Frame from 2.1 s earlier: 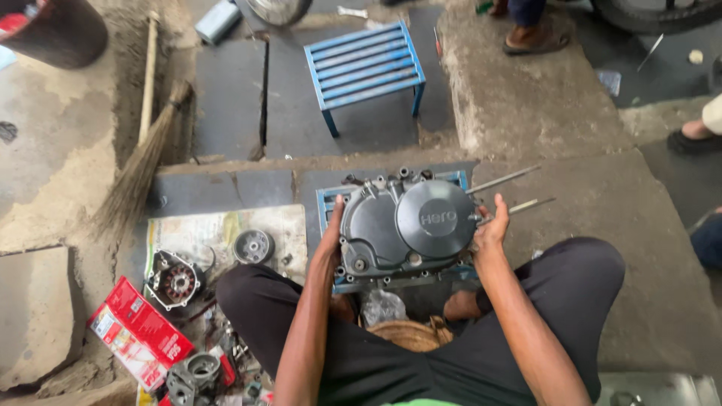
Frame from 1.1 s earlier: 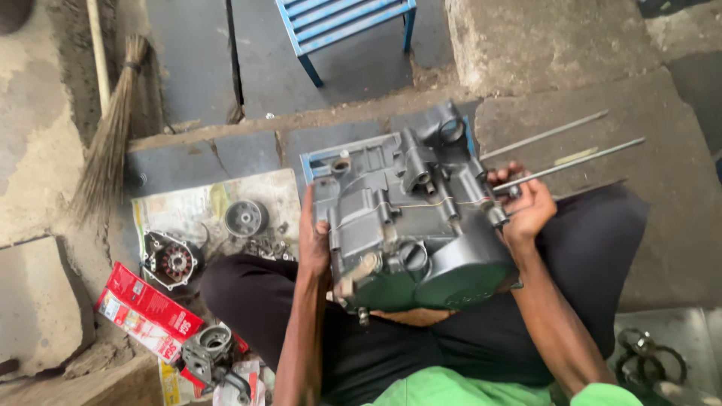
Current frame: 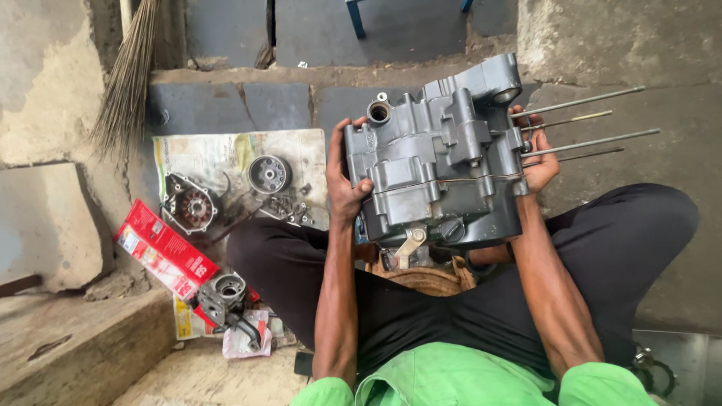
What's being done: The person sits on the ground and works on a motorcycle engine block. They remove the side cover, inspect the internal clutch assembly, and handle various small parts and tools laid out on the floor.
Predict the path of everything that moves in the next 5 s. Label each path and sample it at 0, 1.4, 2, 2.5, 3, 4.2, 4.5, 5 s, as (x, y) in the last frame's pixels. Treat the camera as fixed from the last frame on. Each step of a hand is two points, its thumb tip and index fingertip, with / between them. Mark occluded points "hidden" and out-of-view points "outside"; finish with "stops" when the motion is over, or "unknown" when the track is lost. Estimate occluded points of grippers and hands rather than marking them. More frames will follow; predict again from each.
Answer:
grey motorcycle engine block: (435, 167) (417, 176) (421, 175) (423, 170) (422, 168) (425, 181) (428, 180) (430, 178)
left hand: (374, 183)/(348, 118) (330, 211)/(319, 179) (338, 196)/(373, 187) (340, 190)/(376, 183) (325, 185)/(340, 167) (304, 177)/(339, 146) (324, 205)/(326, 165) (321, 216)/(325, 172)
right hand: (544, 129)/(532, 107) (509, 159)/(486, 156) (485, 200)/(475, 183) (487, 189)/(465, 183) (552, 166)/(505, 152) (577, 152)/(526, 166) (576, 151)/(525, 157) (575, 154)/(527, 159)

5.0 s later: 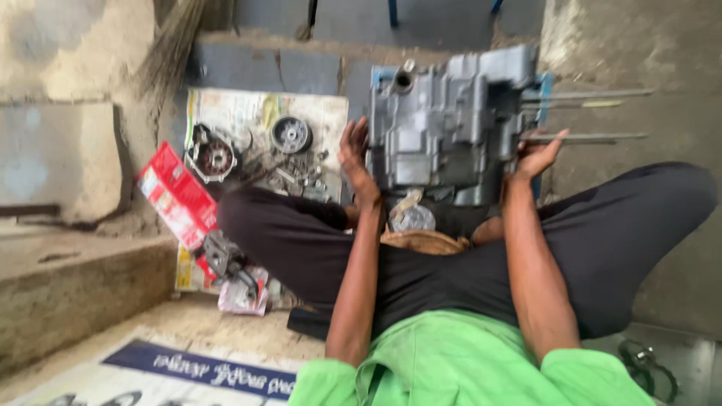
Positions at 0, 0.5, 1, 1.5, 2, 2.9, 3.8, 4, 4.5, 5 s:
grey motorcycle engine block: (447, 127) (444, 129) (439, 118) (441, 119) (439, 118) (438, 118) (438, 118) (439, 118) (440, 119) (433, 119)
left hand: (340, 147)/(348, 114) (373, 137)/(358, 104) (416, 204)/(388, 174) (388, 203)/(367, 176) (416, 173)/(360, 160) (426, 182)/(409, 147) (423, 187)/(418, 146) (425, 187)/(417, 146) (424, 189)/(394, 147) (362, 154)/(382, 151)
right hand: (588, 118)/(541, 123) (518, 214)/(534, 197) (486, 170)/(496, 158) (487, 168)/(493, 158) (485, 167)/(495, 158) (485, 166)/(493, 159) (484, 166)/(493, 159) (485, 166)/(494, 158) (489, 167)/(497, 157) (516, 138)/(490, 133)

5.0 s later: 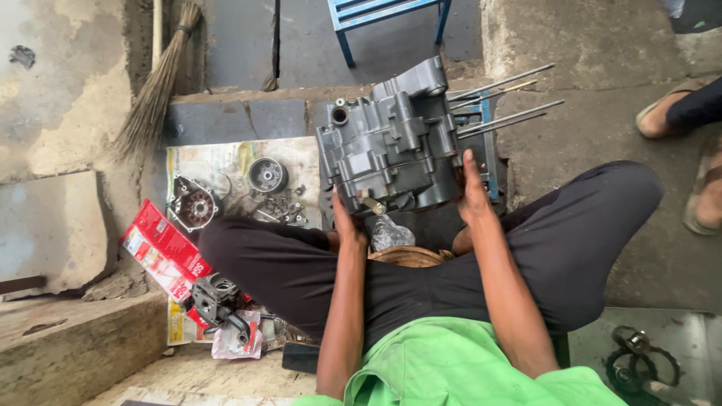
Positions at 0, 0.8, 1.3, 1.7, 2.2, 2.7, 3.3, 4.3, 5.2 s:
grey motorcycle engine block: (390, 142) (399, 142) (393, 145) (391, 145) (388, 148) (395, 132) (396, 149) (381, 175) (378, 165)
left hand: (331, 184)/(350, 178) (334, 179)/(355, 170) (332, 189)/(345, 179) (333, 195)/(342, 187) (324, 196)/(342, 184) (305, 172)/(338, 159) (330, 187)/(344, 177) (319, 204)/(336, 197) (308, 163)/(308, 138)
right hand: (465, 148)/(444, 147) (460, 145)/(450, 142) (459, 154)/(453, 150) (459, 158)/(451, 155) (457, 156)/(449, 150) (456, 149)/(451, 144) (460, 162)/(454, 158) (484, 154)/(469, 143) (490, 140)/(479, 111)

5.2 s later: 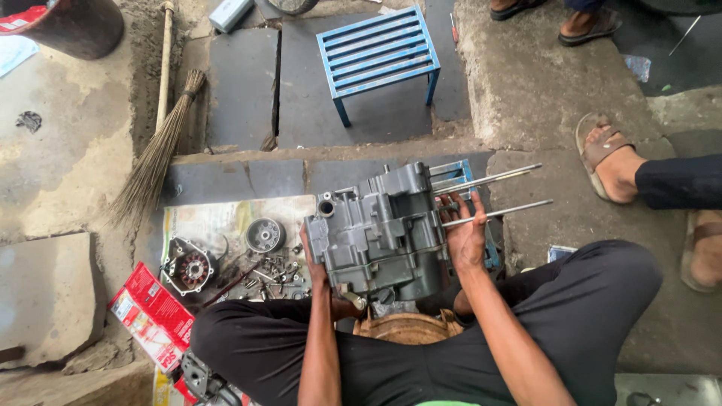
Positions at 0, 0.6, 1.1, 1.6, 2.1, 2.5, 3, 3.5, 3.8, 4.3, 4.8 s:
grey motorcycle engine block: (378, 235) (380, 243) (386, 265) (401, 263) (402, 252) (405, 245) (402, 209) (396, 213) (405, 205) stops
left hand: (308, 234)/(307, 206) (312, 225)/(320, 210) (309, 245)/(315, 235) (331, 254)/(337, 244) (333, 239)/(339, 236) (333, 229)/(341, 227) (332, 188)/(343, 184) (325, 204)/(336, 199) (335, 208)/(340, 200) (318, 248)/(342, 230) (319, 246)/(341, 234)
right hand: (487, 213)/(473, 181) (493, 220)/(466, 173) (515, 245)/(484, 198) (524, 253)/(494, 221) (523, 242)/(492, 214) (526, 239)/(497, 211) (524, 202)/(495, 175) (520, 202)/(494, 171) (525, 187)/(489, 162) (471, 230)/(463, 213) (467, 220)/(469, 215)

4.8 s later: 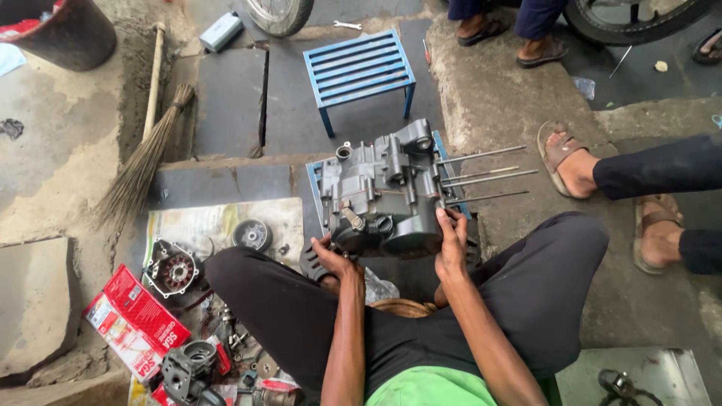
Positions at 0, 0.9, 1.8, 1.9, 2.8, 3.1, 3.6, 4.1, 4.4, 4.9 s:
left hand: (306, 237)/(326, 227) (309, 237)/(332, 224) (306, 233)/(329, 223) (303, 232)/(328, 223) (305, 236)/(332, 226) (310, 240)/(329, 228) (311, 238)/(333, 228) (314, 236)/(333, 226) stops
right hand: (443, 204)/(445, 202) (446, 206)/(449, 206) (444, 209)/(449, 202) (441, 208)/(448, 200) (436, 214)/(445, 215) (441, 216)/(446, 205) (456, 215)/(444, 205) (450, 204)/(447, 208) (452, 201)/(450, 205) (458, 207)/(454, 205)

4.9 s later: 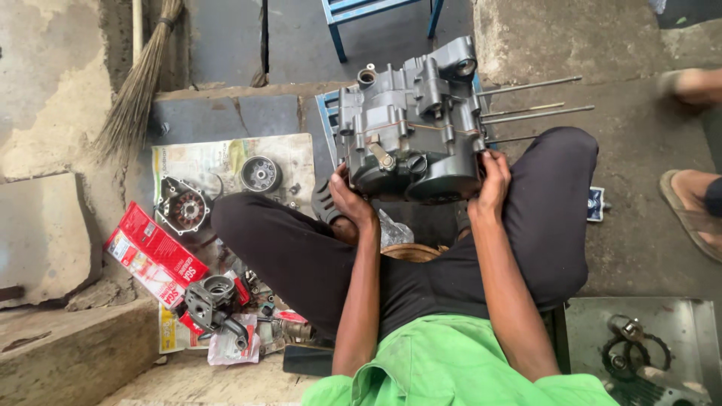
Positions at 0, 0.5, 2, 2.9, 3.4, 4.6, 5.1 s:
left hand: (330, 174)/(342, 162) (326, 167)/(331, 156) (328, 172)/(343, 158) (337, 183)/(355, 165) (340, 187)/(359, 169) (334, 186)/(353, 181) (339, 177)/(341, 164)

